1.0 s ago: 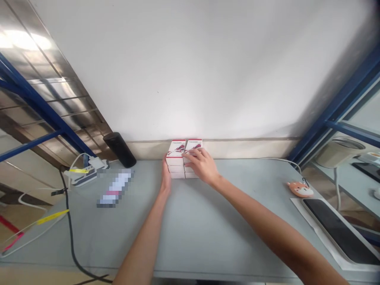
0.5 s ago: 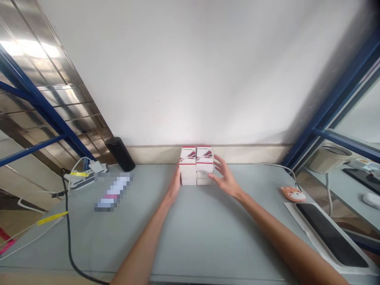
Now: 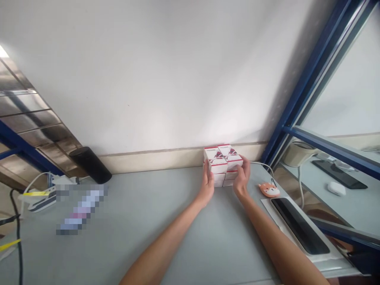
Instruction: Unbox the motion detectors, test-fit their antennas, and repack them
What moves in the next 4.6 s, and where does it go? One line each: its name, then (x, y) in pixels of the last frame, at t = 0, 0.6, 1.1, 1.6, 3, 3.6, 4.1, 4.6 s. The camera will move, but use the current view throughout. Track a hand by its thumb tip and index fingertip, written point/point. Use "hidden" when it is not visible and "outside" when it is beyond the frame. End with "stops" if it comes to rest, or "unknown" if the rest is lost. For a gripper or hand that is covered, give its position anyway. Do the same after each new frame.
white and red motion detector box: (216, 158) (221, 155) (221, 156) (221, 154) (185, 177) (182, 194) (181, 193) (184, 194)
left hand: (212, 171)/(206, 159) (218, 168)/(211, 157) (228, 170)/(211, 157) (223, 168)/(212, 156) (165, 172)/(172, 170) (188, 206)/(182, 185) (186, 199)/(187, 189) (187, 206)/(192, 201)
right hand: (238, 165)/(239, 156) (245, 163)/(242, 152) (244, 163)/(243, 152) (244, 164)/(242, 154) (199, 180)/(200, 172) (194, 192)/(192, 183) (186, 205)/(188, 183) (203, 181)/(198, 176)

